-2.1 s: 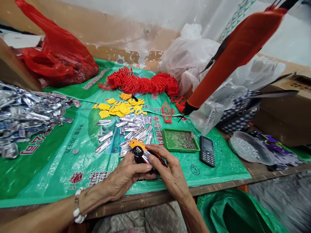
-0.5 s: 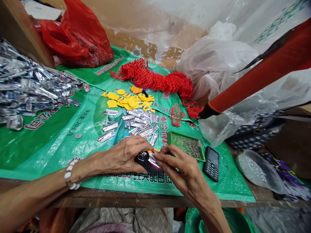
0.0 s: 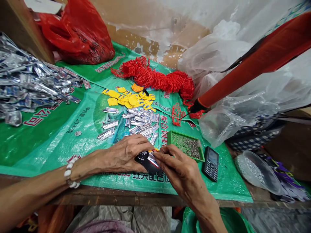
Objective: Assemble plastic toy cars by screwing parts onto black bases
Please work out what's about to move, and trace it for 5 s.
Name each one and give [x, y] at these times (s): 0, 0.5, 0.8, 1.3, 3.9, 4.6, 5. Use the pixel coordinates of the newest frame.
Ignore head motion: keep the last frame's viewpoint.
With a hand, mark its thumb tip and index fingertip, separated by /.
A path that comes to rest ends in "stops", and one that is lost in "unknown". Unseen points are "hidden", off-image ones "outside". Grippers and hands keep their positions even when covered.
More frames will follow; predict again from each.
black toy car base: [150, 162] [152, 162] [151, 161] [158, 161] [182, 170] [174, 171] [175, 171]
assembled red, yellow, orange and silver car body: [153, 157] [155, 155] [156, 154] [163, 155] [179, 160] [174, 163] [175, 163]
left hand: [148, 173]/[153, 154] [150, 173]/[155, 151] [150, 169]/[158, 144] [155, 166]/[163, 155] unknown
right hand: [157, 159]/[150, 156] [159, 158]/[157, 156] [162, 164]/[161, 153] [162, 161]/[177, 144] [164, 157]/[188, 150] [222, 170]/[232, 160] [237, 102]/[284, 85]

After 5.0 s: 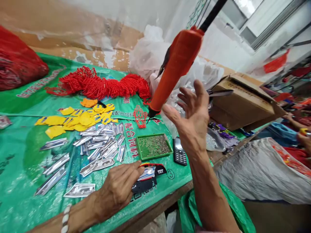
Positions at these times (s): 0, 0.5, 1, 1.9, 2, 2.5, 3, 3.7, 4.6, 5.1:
orange electric screwdriver: [174, 71] [172, 94] [175, 101] [176, 101] [176, 102] [180, 126] [177, 133] [174, 145] [180, 112] [178, 111]
left hand: [126, 180]/[144, 171] [127, 173]/[141, 170] [126, 176]/[141, 170] [130, 174]/[141, 170] [129, 174]/[141, 171] [128, 173]/[140, 172] [129, 171]/[139, 173] [128, 172]/[138, 174] [134, 173]/[142, 171] [134, 173]/[142, 170]
right hand: [163, 103]/[190, 79] [155, 97]/[151, 90] [149, 114]/[152, 112] [152, 113]/[157, 116] [154, 111]/[158, 111] [190, 100]/[167, 109] [170, 122]/[173, 128] [152, 143]/[169, 128] [156, 117]/[160, 112] [152, 117]/[157, 111]

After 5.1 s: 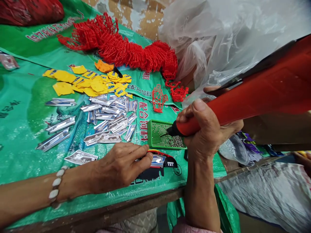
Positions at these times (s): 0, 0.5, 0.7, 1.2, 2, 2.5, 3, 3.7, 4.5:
orange electric screwdriver: [245, 97] [265, 118] [268, 139] [249, 129] [249, 137] [250, 142] [278, 86] outside outside
black toy car base: [155, 168] [154, 168] [154, 169] [154, 168] [152, 169] [153, 170] [153, 168] [158, 168] [168, 194]
assembled red, yellow, orange and silver car body: [156, 159] [155, 159] [154, 159] [155, 159] [154, 160] [154, 160] [155, 158] [154, 152] [155, 180]
left hand: [145, 161]/[152, 160] [140, 160]/[150, 160] [139, 159]/[151, 159] [141, 158]/[149, 159] [142, 157]/[150, 160] [142, 157]/[149, 161] [140, 157]/[149, 159] [145, 157]/[154, 154] [180, 198]/[169, 156]

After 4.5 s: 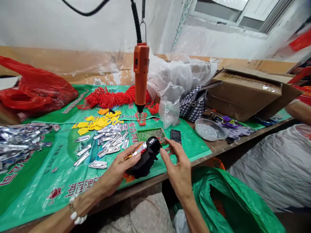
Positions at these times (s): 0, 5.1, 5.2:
black toy car base: [145, 160] [140, 160] [139, 162]
assembled red, yellow, orange and silver car body: [136, 154] outside outside
left hand: [143, 152]/[145, 144] outside outside
right hand: [160, 151]/[161, 142] [135, 154]/[137, 156] [135, 152]/[137, 155]

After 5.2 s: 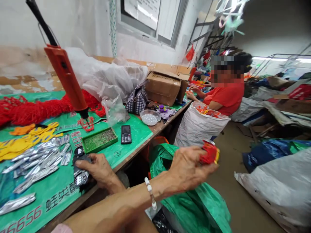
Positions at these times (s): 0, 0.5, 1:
assembled red, yellow, orange and silver car body: [209, 153] [157, 158] [164, 177]
left hand: [218, 165]/[216, 172] [165, 164]/[165, 167] [167, 176]/[167, 184]
right hand: [72, 161]/[81, 164] [74, 155]/[79, 163] [75, 157]/[79, 165]

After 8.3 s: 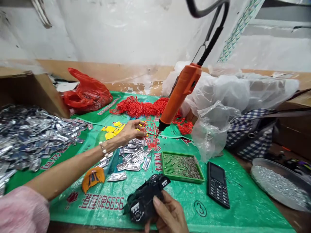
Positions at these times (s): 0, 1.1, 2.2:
black toy car base: [147, 199] [151, 200] [181, 223]
red plastic car frame: [151, 135] [140, 181] [146, 190]
left hand: [147, 132]/[146, 126] [138, 189]/[144, 161] [147, 177]/[150, 171]
right hand: [152, 196]/[147, 199] [162, 194]/[162, 187] outside/[159, 213]

